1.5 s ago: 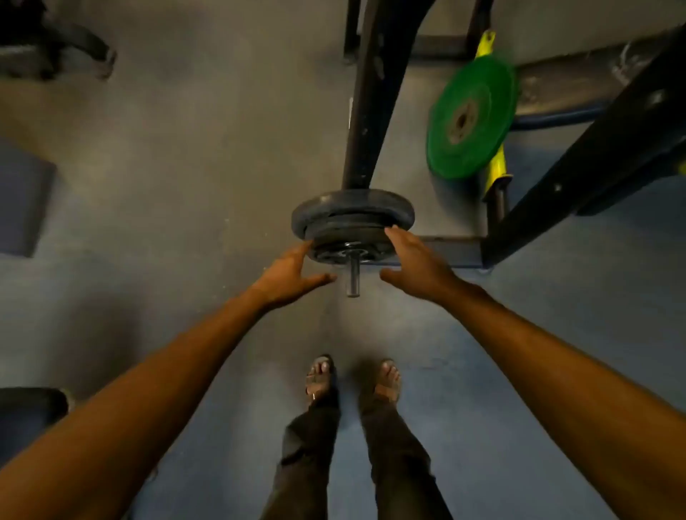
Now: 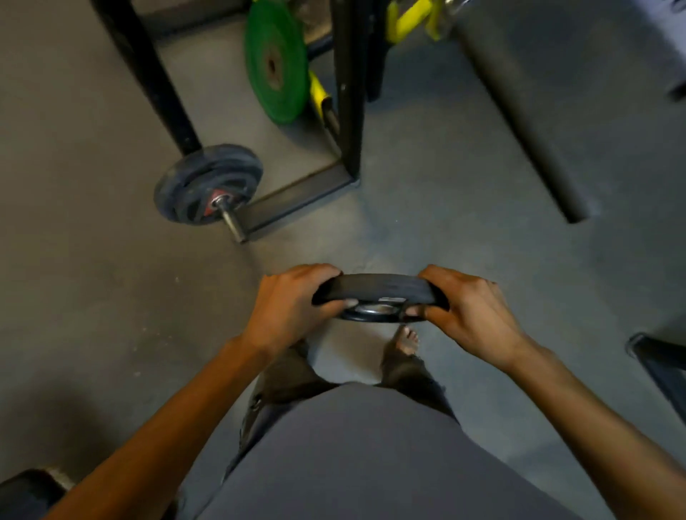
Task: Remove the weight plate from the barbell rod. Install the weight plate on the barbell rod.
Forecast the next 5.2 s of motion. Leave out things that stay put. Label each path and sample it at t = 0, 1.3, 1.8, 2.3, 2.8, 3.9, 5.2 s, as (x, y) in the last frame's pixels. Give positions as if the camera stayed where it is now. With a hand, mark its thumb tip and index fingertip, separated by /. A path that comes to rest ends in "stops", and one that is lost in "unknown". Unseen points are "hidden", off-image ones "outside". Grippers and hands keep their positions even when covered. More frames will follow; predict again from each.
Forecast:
black weight plate with white label: (379, 297) (598, 212) (580, 200) (547, 130) (487, 24) (470, 12) (470, 12)
black weight plate with red triangle: (215, 196) (215, 196) (215, 196) (215, 196) (215, 196) (215, 196) (226, 216)
left hand: (352, 300)/(341, 281) (592, 212)/(563, 199) (563, 221)/(539, 201) (568, 139)/(498, 157) outside/(460, 40) (276, 224)/(278, 230) (211, 226)/(199, 211)
right hand: (417, 312)/(421, 292) (653, 196)/(653, 164) (667, 176)/(642, 153) (644, 109)/(604, 97) outside/(515, 7) (315, 199)/(314, 188) (247, 206)/(231, 196)

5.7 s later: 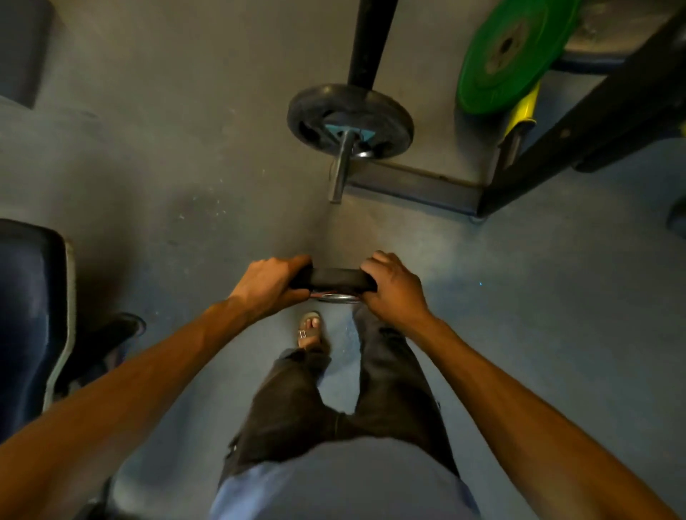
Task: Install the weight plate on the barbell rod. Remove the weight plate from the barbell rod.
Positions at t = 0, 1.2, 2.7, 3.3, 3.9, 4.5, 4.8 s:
black weight plate with red triangle: (334, 284) outside outside outside outside hidden hidden
left hand: (309, 291)/(305, 273) outside outside outside (497, 401)/(478, 360) (172, 203)/(173, 189) (119, 35)/(121, 31)
right hand: (362, 290)/(361, 275) outside outside outside (574, 382)/(595, 363) (222, 193)/(241, 153) (168, 32)/(189, 12)

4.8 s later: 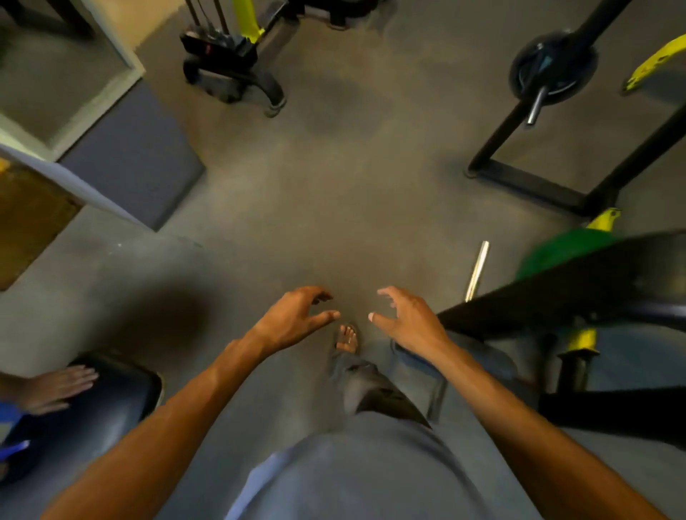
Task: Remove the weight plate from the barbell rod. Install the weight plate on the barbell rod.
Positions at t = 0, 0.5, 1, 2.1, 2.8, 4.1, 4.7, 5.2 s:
black weight plate with red center: hidden hidden hidden hidden (571, 38) (561, 48) outside outside
left hand: (338, 315)/(330, 299) (341, 91)/(337, 87) outside outside outside/(603, 13) (593, 24)/(591, 27) outside outside
right hand: (370, 314)/(379, 292) (371, 99)/(381, 92) outside outside (572, 7)/(565, 19) (563, 22)/(563, 30) outside outside

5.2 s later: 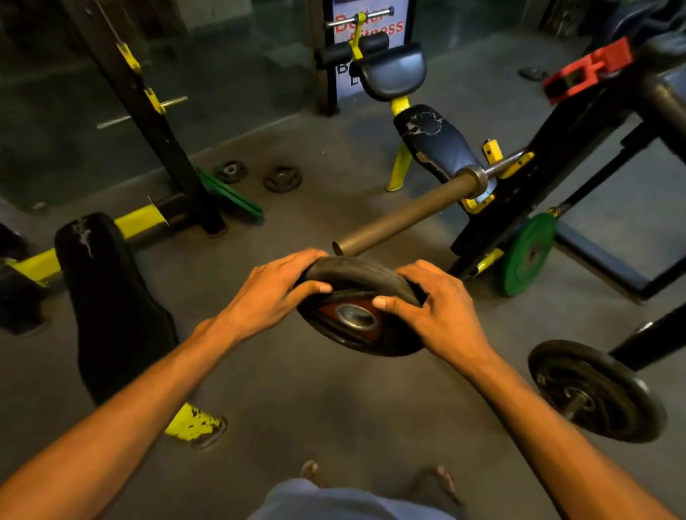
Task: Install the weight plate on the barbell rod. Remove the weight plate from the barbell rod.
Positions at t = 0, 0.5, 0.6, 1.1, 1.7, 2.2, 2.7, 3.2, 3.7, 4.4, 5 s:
black weight plate with red center: (359, 308) (339, 258) (340, 255) (366, 238) (384, 233) (466, 183) stops
black weight plate with silver hub: (584, 397) (584, 397) (584, 397) (584, 397) (584, 397) (584, 397) (584, 397) (584, 397) (584, 397) (585, 394) (546, 419)
left hand: (331, 286)/(332, 261) (313, 232)/(318, 216) (315, 228)/(320, 212) (341, 209)/(351, 195) (358, 181)/(370, 202) (454, 128)/(448, 162) (424, 171)/(424, 158) (487, 287)/(498, 277) (601, 396)/(597, 384) (565, 380)/(579, 365) (540, 398)/(544, 393)
right hand: (375, 298)/(388, 285) (342, 241)/(355, 234) (343, 237)/(356, 230) (360, 221)/(381, 220) (382, 215)/(411, 240) (484, 171)/(482, 179) (462, 211)/(478, 224) (504, 314)/(514, 316) (634, 410)/(637, 416) (615, 421)/(634, 409) (581, 430)/(583, 423)

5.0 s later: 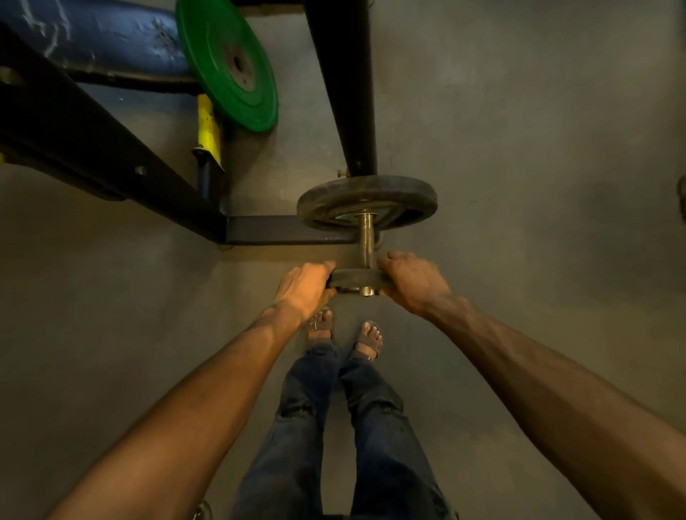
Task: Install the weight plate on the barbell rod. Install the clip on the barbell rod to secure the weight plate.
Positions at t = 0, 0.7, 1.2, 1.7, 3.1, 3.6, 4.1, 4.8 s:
black weight plate with silver hub: (360, 281) outside outside outside outside outside outside outside
left hand: (332, 289)/(332, 277) outside outside outside outside outside unknown
right hand: (381, 286)/(378, 272) outside outside outside outside outside unknown

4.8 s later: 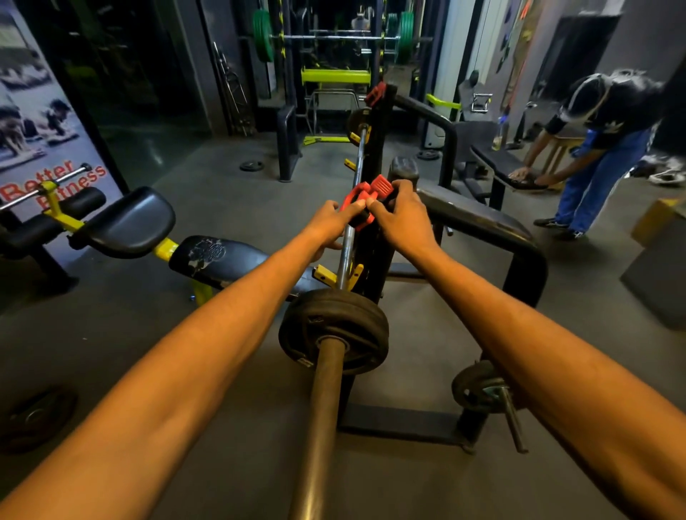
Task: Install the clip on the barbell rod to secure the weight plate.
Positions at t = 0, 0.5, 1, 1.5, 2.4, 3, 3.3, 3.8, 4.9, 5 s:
red barbell collar clip: (364, 202) (366, 198) (305, 261) (256, 480) (310, 512) (332, 366) (335, 349) (324, 347) (331, 356) (331, 356)
left hand: (363, 200)/(345, 207) (361, 193)/(360, 210) (283, 251)/(294, 257) (215, 484)/(234, 465) outside/(273, 492) (312, 381)/(314, 369) (315, 357)/(313, 350) (313, 336)/(323, 351) (440, 412)/(437, 394) (498, 439)/(497, 422)
right hand: (371, 197)/(386, 188) (361, 199)/(380, 186) (319, 260)/(325, 244) (267, 492)/(275, 425) outside/(330, 487) (345, 390)/(342, 380) (353, 360)/(347, 358) (316, 336)/(331, 348) (458, 419)/(469, 413) (519, 436)/(527, 429)

